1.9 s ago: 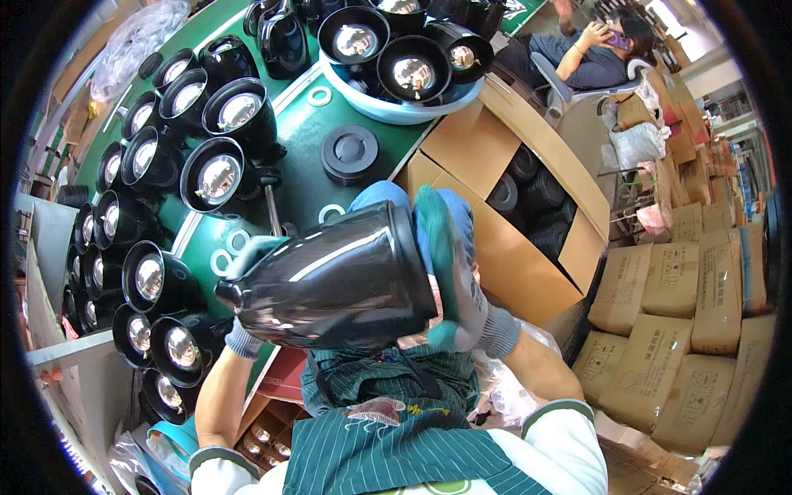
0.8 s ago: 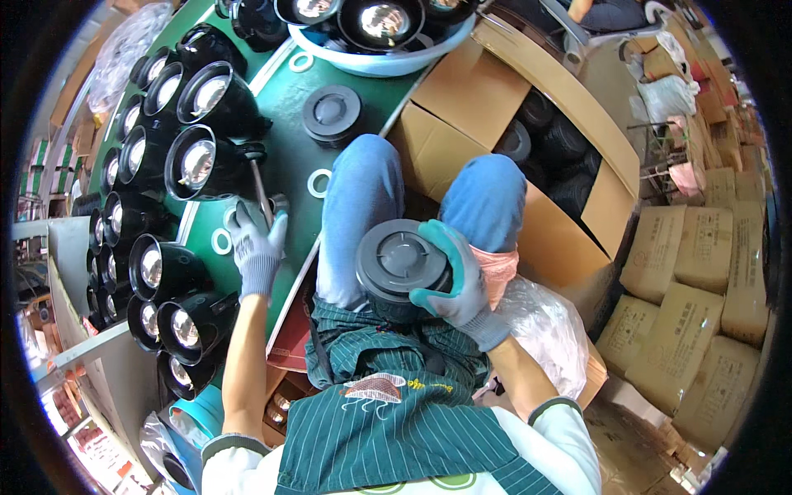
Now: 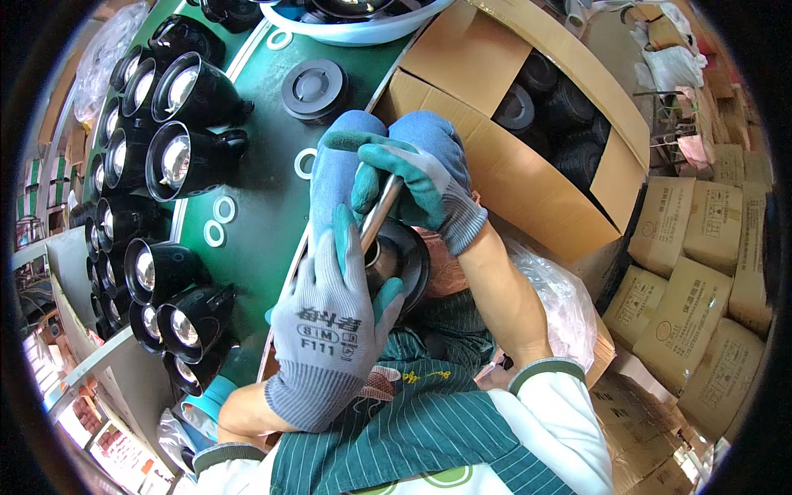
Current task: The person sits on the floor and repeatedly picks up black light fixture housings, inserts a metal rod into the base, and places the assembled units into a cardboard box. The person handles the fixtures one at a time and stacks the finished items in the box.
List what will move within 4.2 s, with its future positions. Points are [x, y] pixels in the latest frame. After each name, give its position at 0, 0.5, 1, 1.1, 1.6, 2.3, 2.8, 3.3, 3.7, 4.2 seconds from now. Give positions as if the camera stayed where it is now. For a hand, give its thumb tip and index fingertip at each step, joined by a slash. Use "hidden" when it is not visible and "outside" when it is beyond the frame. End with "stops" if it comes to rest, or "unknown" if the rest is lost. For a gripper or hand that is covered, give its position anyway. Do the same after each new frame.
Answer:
glossy black jug-shaped housing: [394, 297] [394, 297] [394, 297] [394, 297] [394, 297] [394, 297] [394, 297] [384, 300] [374, 220] [97, 33]
metal T-handle wrench: [374, 229] [380, 244] [379, 240] [386, 246] [373, 227] [375, 207] [378, 275] [251, 195] [243, 222] [222, 221]
round black base cap: [398, 262] [398, 262] [398, 262] [398, 262] [398, 262] [398, 262] [398, 262] [378, 262] [456, 174] hidden
left hand: [380, 294]/[343, 211] [344, 244]/[316, 169] [415, 168]/[426, 161] [457, 178]/[460, 172] [388, 240]/[363, 207] [395, 265]/[348, 213] [359, 303]/[382, 238] [282, 228]/[255, 201] [295, 283]/[248, 247] [112, 70]/[84, 65]
right hand: [387, 158]/[353, 144] [427, 185]/[386, 169] [410, 378]/[431, 358] [373, 376]/[392, 363] [335, 391]/[288, 360] [422, 132]/[416, 169] [459, 272]/[462, 310] [382, 323]/[397, 240] [454, 270]/[458, 164] [350, 132]/[353, 79]

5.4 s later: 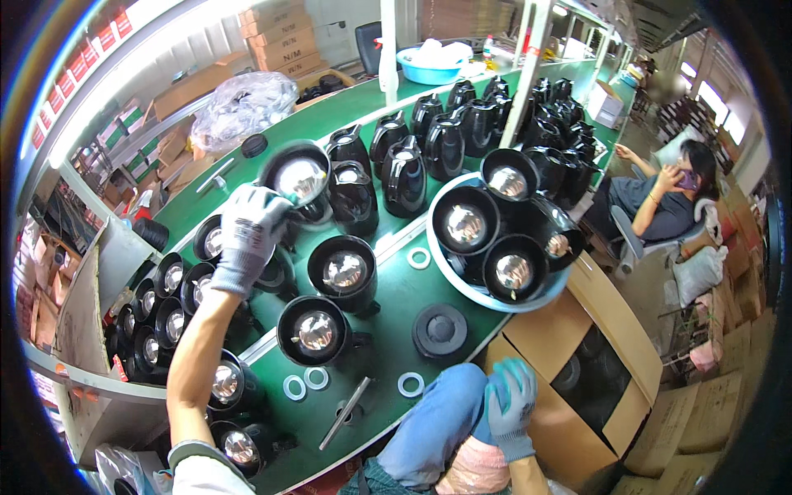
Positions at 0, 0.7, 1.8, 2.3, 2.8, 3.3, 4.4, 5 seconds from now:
glossy black jug-shaped housing: [301, 186] [434, 463] [366, 446] [420, 470] [413, 480] [437, 477] [492, 491] [451, 475]
round black base cap: [439, 329] [439, 329] [409, 445] [486, 454] [498, 489] [502, 459] hidden hidden
left hand: [278, 228]/[281, 210] [308, 442]/[294, 408] [370, 453]/[374, 427] [360, 451]/[363, 431] [348, 443]/[361, 429] [369, 449]/[380, 437] [426, 453]/[439, 432] [382, 427]/[382, 403]
right hand: [484, 389]/[495, 366] outside/[483, 478] outside/[400, 428] [477, 472]/[480, 419] outside/[505, 452] [490, 445]/[491, 413] [505, 464]/[511, 428] [495, 479]/[519, 421]

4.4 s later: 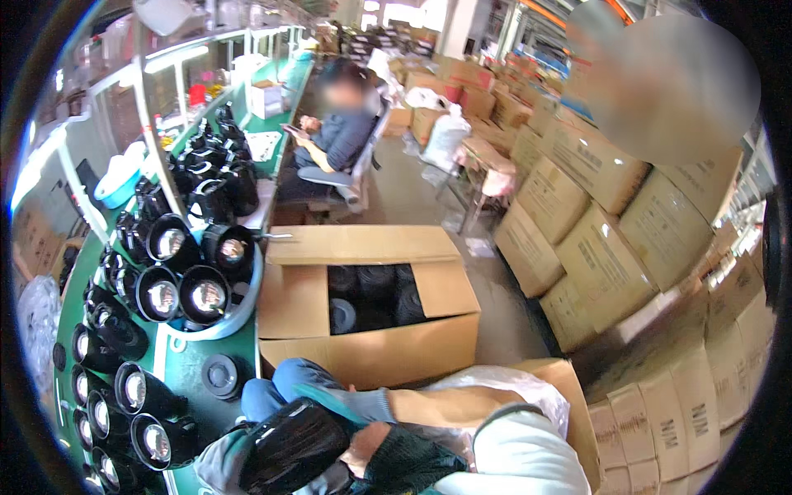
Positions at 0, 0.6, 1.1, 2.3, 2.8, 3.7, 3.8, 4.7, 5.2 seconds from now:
glossy black jug-shaped housing: [295, 448] [260, 455] [260, 459] [287, 445] [316, 456] [345, 471] [345, 471] [345, 471] [309, 445]
metal T-handle wrench: [215, 462] [215, 462] [215, 462] [215, 462] [215, 462] [294, 429] [298, 431] [265, 428] [212, 474]
round black base cap: hidden hidden [282, 418] [283, 410] [286, 432] [327, 455] [327, 455] [327, 455] [317, 415]
left hand: [239, 457]/[229, 437] [224, 465]/[208, 450] [227, 476]/[211, 462] [277, 472]/[261, 458] [247, 487]/[215, 483] [308, 450]/[273, 428] [293, 446]/[272, 422] [209, 421]/[225, 415] [242, 490]/[205, 482]
right hand: [307, 420]/[290, 393] [299, 438]/[268, 386] [307, 445]/[279, 396] [327, 430]/[294, 378] [304, 406]/[293, 405] [288, 390]/[271, 398] [304, 394]/[285, 402] [351, 486]/[316, 427] [338, 463]/[303, 418]

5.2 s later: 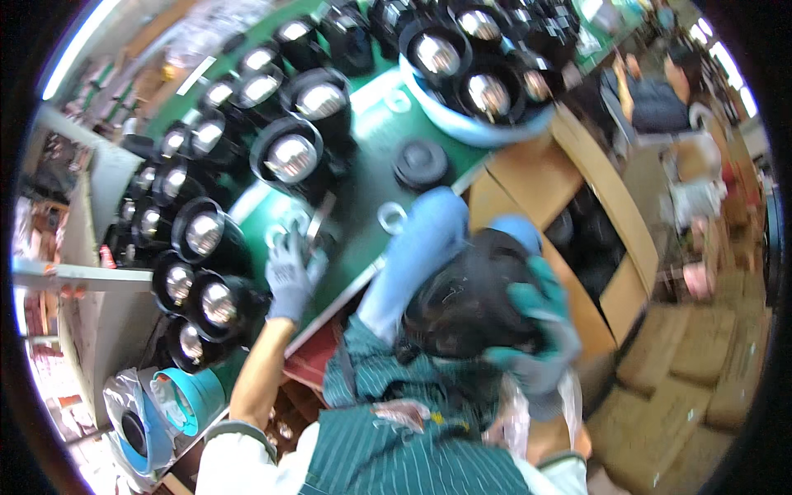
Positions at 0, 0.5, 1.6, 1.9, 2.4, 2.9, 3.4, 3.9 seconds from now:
glossy black jug-shaped housing: [468, 303] [333, 40] [328, 56] stops
glossy black jug-shaped housing: [301, 43] [301, 43] outside outside [400, 247] [338, 293] [354, 284] [375, 285]
round black base cap: [514, 291] [420, 31] hidden hidden hidden hidden hidden hidden
round black base cap: [421, 163] [421, 163] [421, 163] [421, 163] [421, 163] [421, 163] [402, 171] [444, 279]
left hand: [324, 262]/[300, 225] [318, 100]/[291, 49] [266, 10]/[268, 3] [235, 10]/outside [279, 266]/[273, 241] [346, 302]/[346, 277] [354, 296]/[354, 272] [360, 292]/[368, 262]
right hand: [493, 353]/[518, 285] [489, 138]/[447, 121] [520, 212]/[495, 207] [410, 139]/[433, 65] [435, 321]/[452, 288] [398, 258]/[389, 219] [396, 222]/[400, 145] [441, 346]/[452, 228]

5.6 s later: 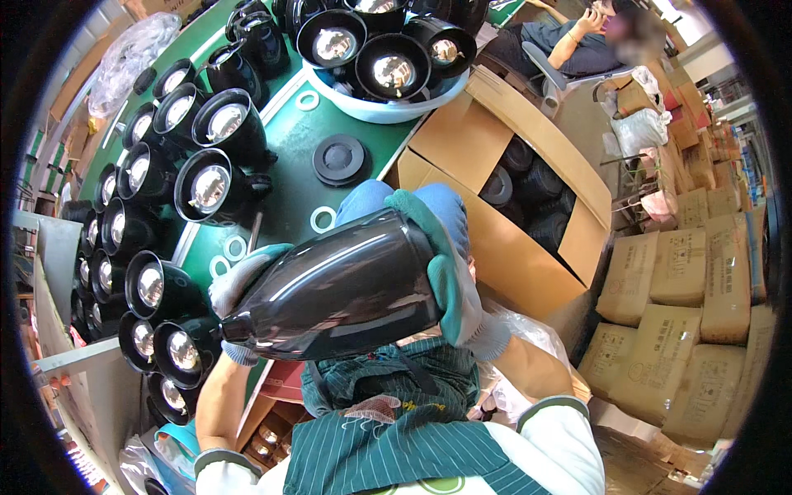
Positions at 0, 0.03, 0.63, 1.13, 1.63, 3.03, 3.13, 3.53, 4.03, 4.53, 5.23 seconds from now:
glossy black jug-shaped housing: [334, 287] [332, 286] [384, 241] [415, 321] [396, 334] stops
metal T-handle wrench: [254, 235] [254, 235] [254, 235] [254, 235] [394, 245] [405, 264] [403, 262] [387, 290] [394, 272] [408, 306] [388, 282]
round black base cap: [423, 266] [421, 265] [457, 187] [420, 280] [396, 295] [396, 309] stops
left hand: [297, 286]/[276, 248] [290, 281]/[275, 247] [350, 273]/[333, 232] [270, 276]/[237, 257] [370, 287]/[374, 233] [498, 245]/[498, 265] [484, 241]/[493, 231] [385, 309]/[359, 289] [405, 305]/[366, 266] [402, 293]/[411, 266] [417, 246]/[424, 241]
right hand: [434, 264]/[407, 211] [432, 269]/[406, 207] [495, 213]/[457, 197] [441, 259]/[425, 263] [463, 272]/[452, 245] [326, 371]/[328, 353] [339, 378]/[334, 354] [509, 253]/[460, 226] [420, 202]/[387, 209] [470, 329]/[469, 353] [413, 387]/[407, 375]

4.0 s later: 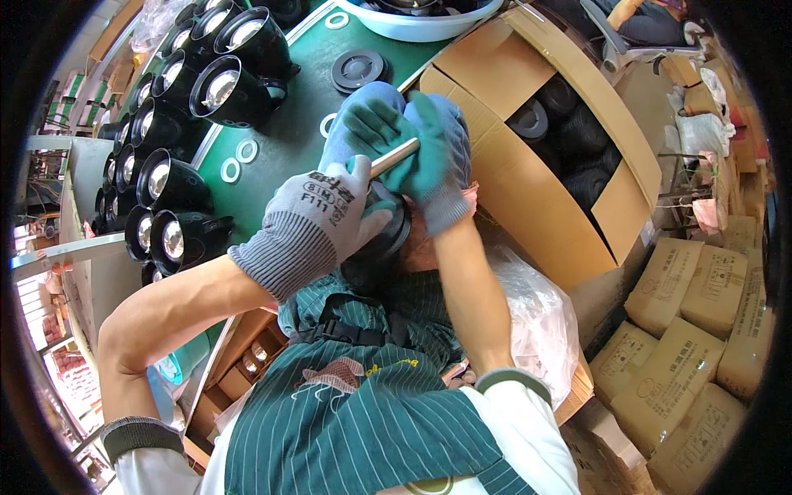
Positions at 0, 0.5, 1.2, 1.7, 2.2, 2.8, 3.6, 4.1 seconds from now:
glossy black jug-shaped housing: [374, 257] [374, 257] [374, 257] [376, 264] [363, 231] outside outside outside
glossy black jug-shaped housing: [220, 30] [220, 30] [220, 30] [220, 30] [220, 30] [220, 30] [220, 30] [231, 18]
metal T-handle wrench: [375, 170] [360, 188] [357, 169] [269, 169] [269, 161] [261, 168] stops
round black base cap: [381, 229] [381, 229] [381, 229] [379, 225] [403, 230] outside hidden hidden
left hand: [380, 207]/[347, 160] [368, 184]/[391, 162] [398, 139]/[412, 139] [268, 177]/[271, 154] [277, 179]/[255, 156] [208, 32]/[181, 10] outside [219, 43]/[219, 25]
right hand: [422, 105]/[382, 107] [433, 236]/[435, 275] [361, 301]/[359, 285] [362, 283]/[372, 204] [372, 284]/[390, 223] [372, 30]/[366, 27] [425, 119]/[439, 95] [414, 110]/[429, 101]

